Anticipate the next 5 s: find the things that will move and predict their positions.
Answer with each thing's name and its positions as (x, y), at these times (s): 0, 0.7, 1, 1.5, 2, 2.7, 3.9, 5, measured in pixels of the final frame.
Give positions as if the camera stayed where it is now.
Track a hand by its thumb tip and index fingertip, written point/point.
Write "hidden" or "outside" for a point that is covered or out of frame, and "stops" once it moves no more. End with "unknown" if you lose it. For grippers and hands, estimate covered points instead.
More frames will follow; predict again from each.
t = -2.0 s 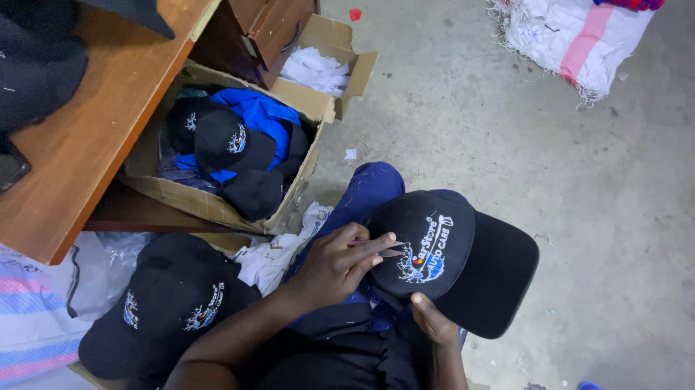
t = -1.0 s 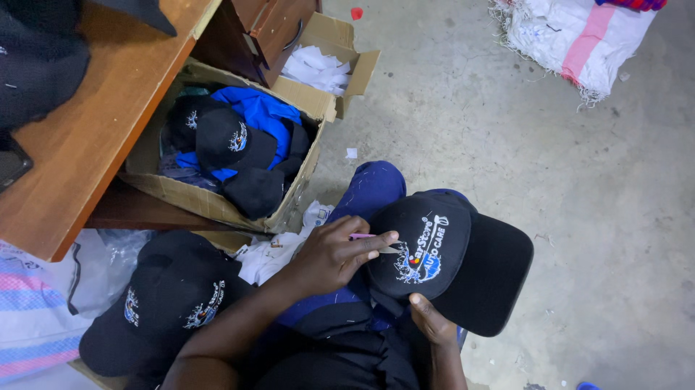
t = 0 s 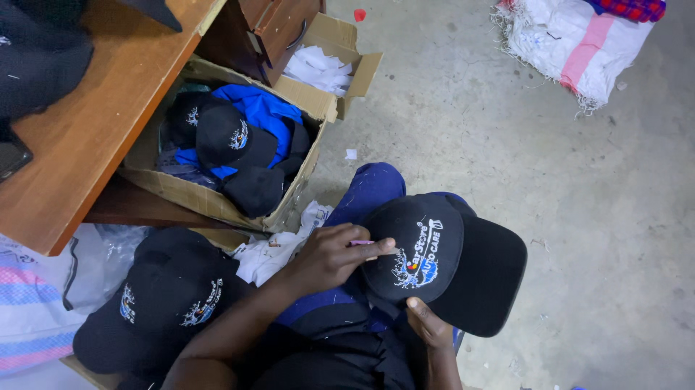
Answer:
black cap with embroidered logo: (439, 261) (442, 263) (443, 262) (448, 265) (445, 264) (452, 265) (444, 260) (446, 259)
pink thread snips: (372, 245) (374, 245) (383, 256) (387, 262) (386, 274) (392, 259) (381, 246) (384, 244)
left hand: (367, 253)/(392, 248) (370, 253)/(398, 247) (379, 270)/(398, 251) (385, 279)/(401, 256) (383, 283)/(403, 271) (393, 270)/(400, 250) (365, 256)/(398, 248) (368, 251)/(402, 247)
right hand: (417, 301)/(429, 271) (441, 293)/(422, 279) (416, 302)/(431, 269) (417, 304)/(421, 280) (416, 300)/(415, 274) (418, 294)/(411, 278) (415, 297)/(416, 265) (419, 298)/(430, 264)

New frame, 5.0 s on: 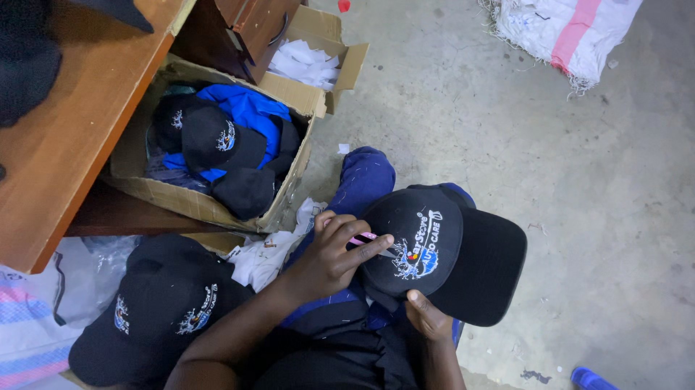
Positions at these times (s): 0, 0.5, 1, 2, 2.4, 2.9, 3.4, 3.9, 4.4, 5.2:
pink thread snips: (374, 243) (369, 242) (372, 241) (372, 246) (367, 249) (368, 254) (376, 259) (378, 261) (374, 254) (373, 253)
left hand: (358, 250)/(391, 245) (365, 249)/(388, 249) (368, 252)/(386, 243) (368, 260)/(384, 245) (358, 256)/(380, 249) (369, 270)/(381, 251) (372, 276)/(383, 254) (377, 277)/(382, 254) (369, 270)/(374, 250) (374, 267)/(386, 248)
right hand: (415, 293)/(425, 258) (410, 293)/(422, 262) (410, 294)/(425, 260) (411, 293)/(426, 259) (407, 294)/(421, 258) (415, 288)/(429, 255) (413, 288)/(427, 255) (408, 287)/(420, 257) (407, 289)/(410, 260) (411, 286)/(415, 253)

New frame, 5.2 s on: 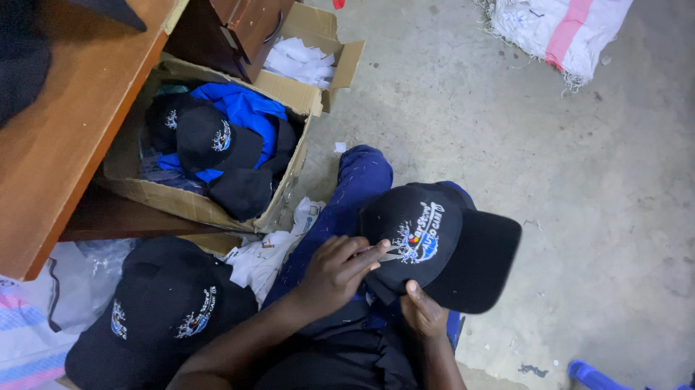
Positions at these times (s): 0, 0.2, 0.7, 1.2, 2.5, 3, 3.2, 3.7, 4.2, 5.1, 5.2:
black cap with embroidered logo: (437, 246) (429, 246) (424, 247) (418, 248) stops
pink thread snips: (376, 253) (370, 242) (360, 239) (360, 240) (359, 251) (363, 250) (363, 246) stops
left hand: (376, 267)/(388, 249) (362, 256)/(387, 245) (368, 259)/(381, 245) (366, 254)/(380, 249) (367, 264)/(376, 249) (371, 267)/(385, 255) (367, 264)/(383, 255) stops
right hand: (412, 286)/(416, 253) (412, 284)/(428, 251) (411, 286)/(429, 253) (409, 286)/(426, 256) (405, 285)/(423, 249) (405, 286)/(421, 252) (403, 284)/(416, 252) stops

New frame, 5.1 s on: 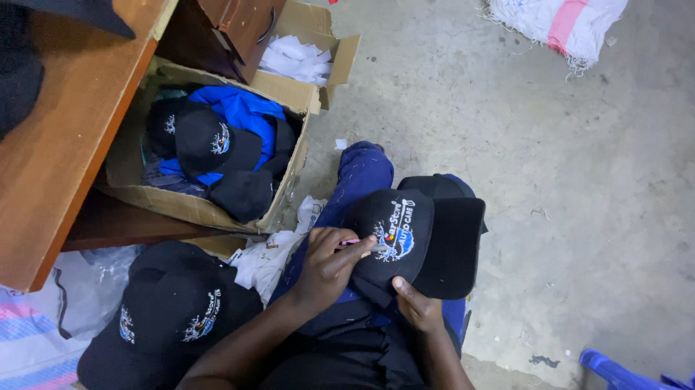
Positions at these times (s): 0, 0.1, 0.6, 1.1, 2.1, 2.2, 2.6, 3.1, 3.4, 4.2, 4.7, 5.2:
black cap with embroidered logo: (413, 245) (416, 247) (419, 247) (412, 248) (429, 243) (429, 242) (429, 242) (428, 242) (428, 244) (434, 247) stops
right hand: (398, 284)/(411, 250) (399, 284)/(413, 248) (402, 285)/(413, 251) (401, 286)/(411, 256) (409, 282)/(435, 245) (411, 281)/(432, 245) (410, 280)/(431, 243) (409, 279)/(430, 245) (408, 282)/(430, 248) (415, 285)/(429, 254) (413, 285)/(421, 253) (410, 285)/(420, 256)

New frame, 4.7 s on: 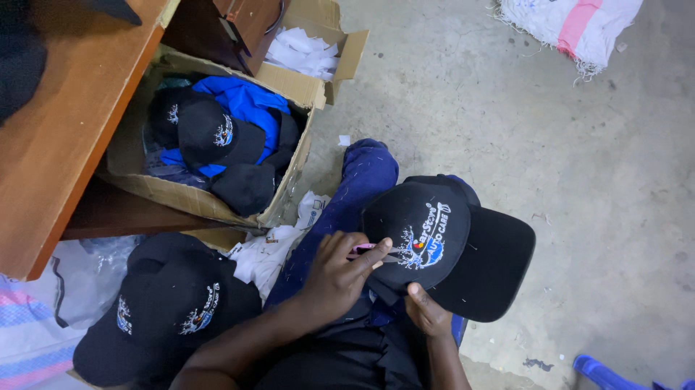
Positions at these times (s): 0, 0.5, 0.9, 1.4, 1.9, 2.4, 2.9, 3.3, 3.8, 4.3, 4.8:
black cap with embroidered logo: (444, 250) (440, 248) (442, 251) (442, 251) (437, 251) (432, 250) (427, 247) (432, 248) (431, 248) (422, 250) (419, 250)
pink thread snips: (372, 251) (371, 247) (372, 248) (371, 248) (369, 246) (369, 245) (361, 244) (366, 244) (369, 245) (359, 244) (361, 244)
left hand: (376, 265)/(390, 250) (373, 256)/(388, 249) (376, 257)/(386, 249) (373, 260)/(385, 246) (367, 258)/(388, 247) (365, 260)/(387, 255) (365, 256)/(376, 245) (368, 254)/(384, 246) (368, 256)/(385, 248) (352, 252)/(378, 251) (356, 253)/(382, 248)

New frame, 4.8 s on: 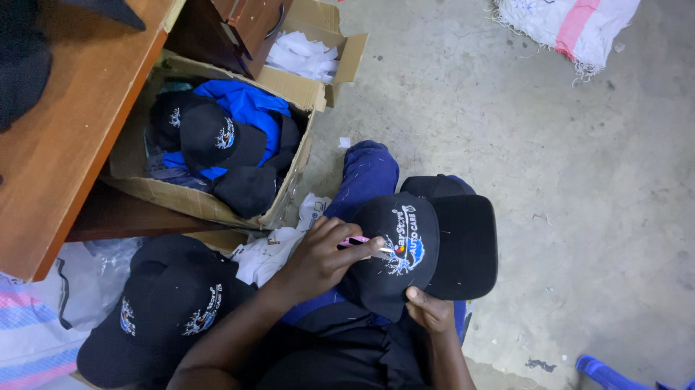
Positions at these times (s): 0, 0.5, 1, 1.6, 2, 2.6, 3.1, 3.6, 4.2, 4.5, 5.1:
black cap with embroidered logo: (420, 250) (417, 249) (416, 249) (413, 248) (406, 245) (413, 243) (423, 242) (422, 242) (421, 241) (421, 242) (413, 242)
left hand: (358, 253)/(383, 247) (366, 261)/(383, 251) (365, 264)/(378, 248) (373, 270)/(383, 257) (371, 262)/(380, 255) (373, 260)/(381, 252) (379, 267)/(388, 249) (379, 265)/(390, 252) (376, 263)/(387, 249) stops

